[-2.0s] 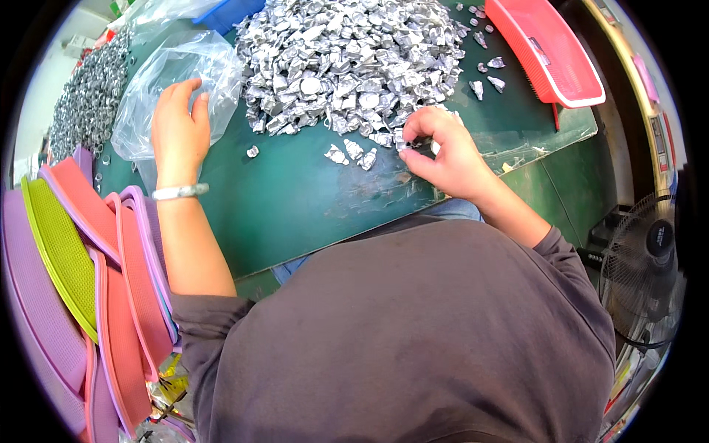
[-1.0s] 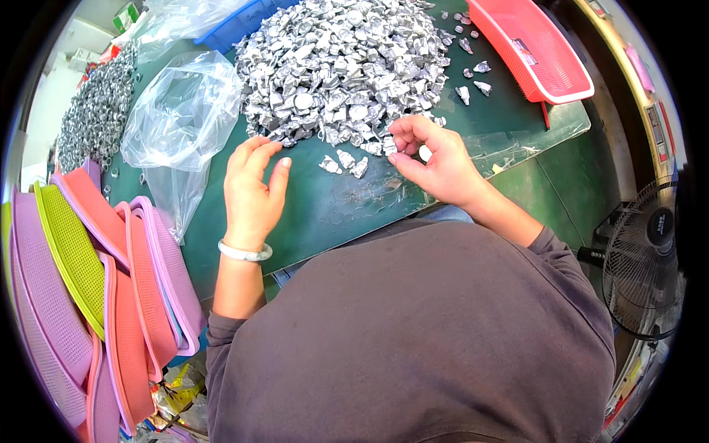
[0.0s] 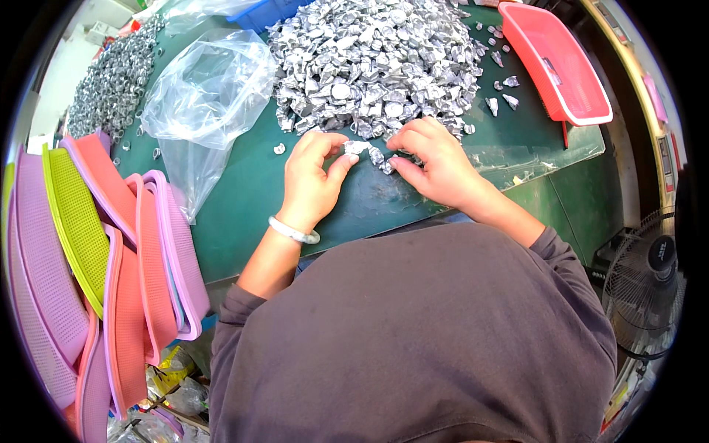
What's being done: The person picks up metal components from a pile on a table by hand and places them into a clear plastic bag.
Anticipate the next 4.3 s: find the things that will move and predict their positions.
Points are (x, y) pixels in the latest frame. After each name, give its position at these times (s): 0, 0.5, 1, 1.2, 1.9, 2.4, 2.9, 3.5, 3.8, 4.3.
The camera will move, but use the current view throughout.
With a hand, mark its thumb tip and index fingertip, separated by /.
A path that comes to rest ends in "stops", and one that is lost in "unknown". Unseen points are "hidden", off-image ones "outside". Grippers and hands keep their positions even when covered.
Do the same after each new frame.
silver metal component: (356, 147) (366, 145) (368, 145) (369, 145) (366, 149) (366, 151) (354, 154) (192, 96) (204, 126) (197, 136)
clear plastic bag: (208, 100) (208, 100) (208, 100) (208, 100) (208, 100) (208, 100) (208, 100) (208, 100) (213, 130) (211, 121)
left hand: (351, 159)/(347, 143) (355, 155)/(352, 139) (370, 163)/(357, 127) (368, 161)/(355, 125) (360, 164)/(343, 121) (364, 166)/(347, 122) (348, 155)/(350, 135) (175, 100)/(199, 91) (201, 126)/(217, 127) (194, 135)/(199, 135)
right hand: (398, 160)/(396, 147) (385, 147)/(380, 143) (387, 146)/(386, 140) (388, 149)/(385, 140) (386, 155)/(387, 144) (389, 153)/(392, 147) (375, 162)/(378, 154) (264, 134)/(256, 132) (273, 157)/(262, 156) (241, 140)/(235, 141)

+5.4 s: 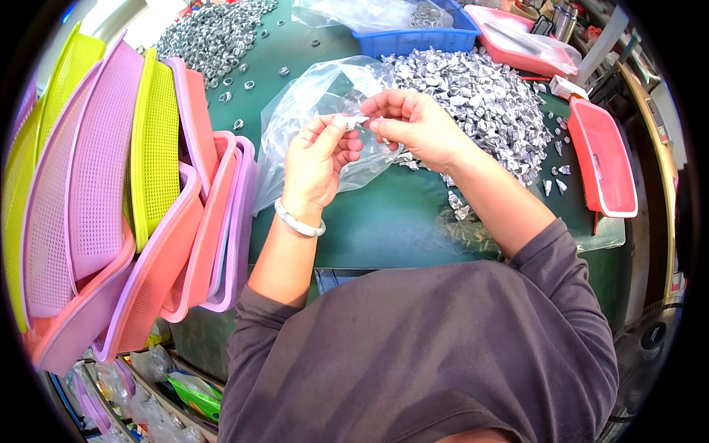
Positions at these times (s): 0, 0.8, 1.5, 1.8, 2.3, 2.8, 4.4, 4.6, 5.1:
silver metal component: (351, 121) (370, 132) (345, 117) hidden hidden hidden hidden hidden hidden
silver metal component: hidden (394, 130) (395, 135) (394, 129) (398, 132) (395, 137) (319, 133) (319, 138) (322, 142)
left hand: (340, 121)/(347, 119) (359, 141)/(358, 117) (344, 128)/(336, 106) (378, 144)/(369, 122) (383, 140)/(388, 131) (381, 138)/(385, 137) (306, 131)/(312, 129) (307, 136)/(310, 135) (317, 138)/(313, 139)
right hand: (372, 126)/(364, 114) (392, 137)/(381, 106) (397, 136)/(389, 98) (406, 120)/(396, 102) (418, 127)/(402, 119) (421, 133)/(408, 122) (349, 171)/(336, 170) (348, 176)/(341, 170) (353, 171)/(348, 161)

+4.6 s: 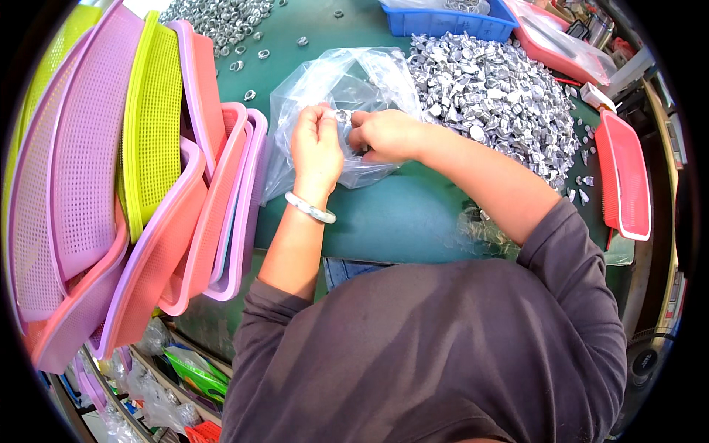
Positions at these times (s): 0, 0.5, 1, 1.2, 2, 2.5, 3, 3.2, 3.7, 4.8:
silver metal component: (341, 116) (343, 121) (349, 125) (351, 126) hidden hidden hidden hidden hidden hidden
silver metal component: hidden (362, 149) (367, 126) (366, 124) hidden hidden hidden hidden hidden hidden
silver metal component: hidden hidden hidden hidden hidden (521, 136) (524, 162) (522, 167) (513, 170) (504, 175)
left hand: (328, 113)/(331, 112) (338, 116)/(333, 117) (343, 131)/(338, 118) (350, 134)/(346, 120) (356, 129)/(357, 115) (452, 157)/(456, 145) (503, 172)/(504, 163) (506, 172)/(507, 170) (501, 168)/(500, 173) (492, 170)/(491, 180)
right hand: (369, 159)/(361, 152) (374, 155)/(370, 144) (376, 141)/(361, 118) (378, 132)/(362, 98) (447, 106)/(433, 87) (519, 144)/(526, 130) (526, 171)/(536, 140) (525, 176)/(538, 145) (520, 182)/(529, 149) (516, 181)/(520, 157)

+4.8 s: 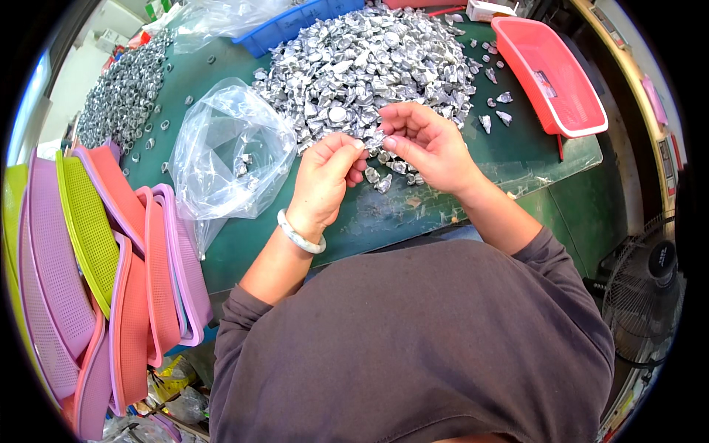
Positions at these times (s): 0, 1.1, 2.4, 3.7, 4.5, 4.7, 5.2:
silver metal component: (373, 142) (375, 146) (345, 168) hidden hidden hidden hidden
left hand: (357, 143)/(363, 153) (359, 148)/(363, 149) (345, 143)/(357, 143) (353, 139)/(360, 153) (362, 154)/(363, 151) (362, 156)/(362, 152) (240, 133)/(231, 124)
right hand: (388, 142)/(383, 116) (387, 155)/(382, 111) (376, 93)/(377, 64) (382, 143)/(377, 107) (390, 150)/(380, 100) (392, 151)/(380, 101) (401, 92)/(396, 78)

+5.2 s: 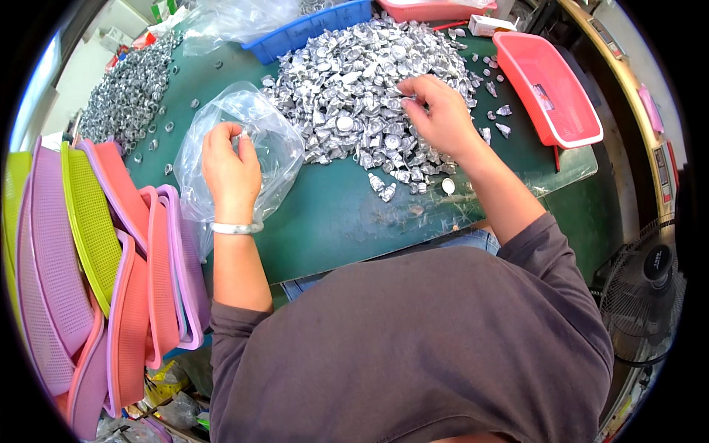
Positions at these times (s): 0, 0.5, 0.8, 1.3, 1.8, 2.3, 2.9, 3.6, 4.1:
silver metal component: hidden hidden (370, 78) (377, 126) (371, 137) (365, 140) (367, 145) stops
left hand: (249, 138)/(240, 128) (309, 150)/(306, 137) (341, 146)/(342, 136) (358, 143)/(375, 143) (353, 143)/(362, 150) (345, 142)/(352, 152) (348, 146)/(355, 154) (352, 155)/(358, 159) (356, 158)/(359, 156)
right hand: (406, 104)/(402, 90) (377, 79)/(367, 59) (377, 90)/(367, 69) (391, 125)/(379, 111) (388, 140)/(383, 126) (387, 136)/(379, 135) (387, 140)/(380, 141) (386, 149)/(380, 142) (384, 153)/(382, 138)

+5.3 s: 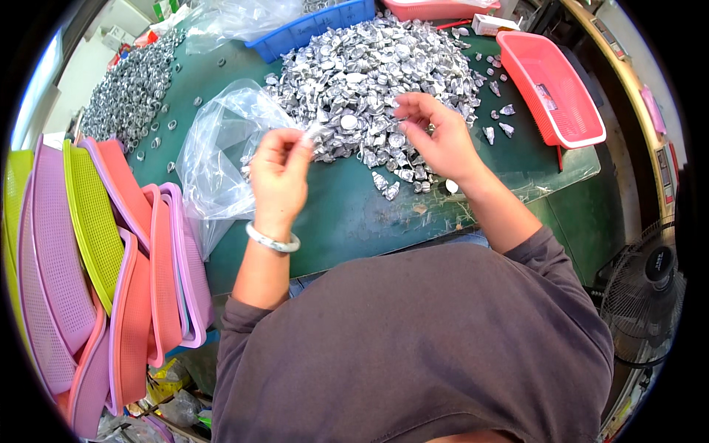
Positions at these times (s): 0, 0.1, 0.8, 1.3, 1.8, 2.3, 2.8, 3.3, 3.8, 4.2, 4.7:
silver metal component: (314, 132) (285, 129) hidden hidden hidden hidden hidden hidden hidden hidden hidden
silver metal component: hidden hidden hidden (343, 102) (361, 130) (369, 135) (371, 141) (369, 144) stops
left hand: (307, 140)/(305, 136) (283, 138)/(277, 131) (329, 156)/(324, 146) (341, 133)/(342, 118) (355, 142)/(359, 135) (360, 152)/(354, 127) (352, 147)/(358, 137) (350, 148)/(358, 139) (353, 149)/(352, 133) (358, 154)/(362, 144) (357, 157)/(362, 149)
right hand: (406, 126)/(399, 101) (409, 115)/(402, 91) (369, 79)/(357, 70) (356, 104)/(348, 85) (372, 131)/(364, 108) (385, 139)/(378, 98) (386, 146)/(378, 106) (383, 146)/(376, 111) (386, 147)/(376, 113) (389, 153)/(378, 117) (388, 154)/(383, 113)

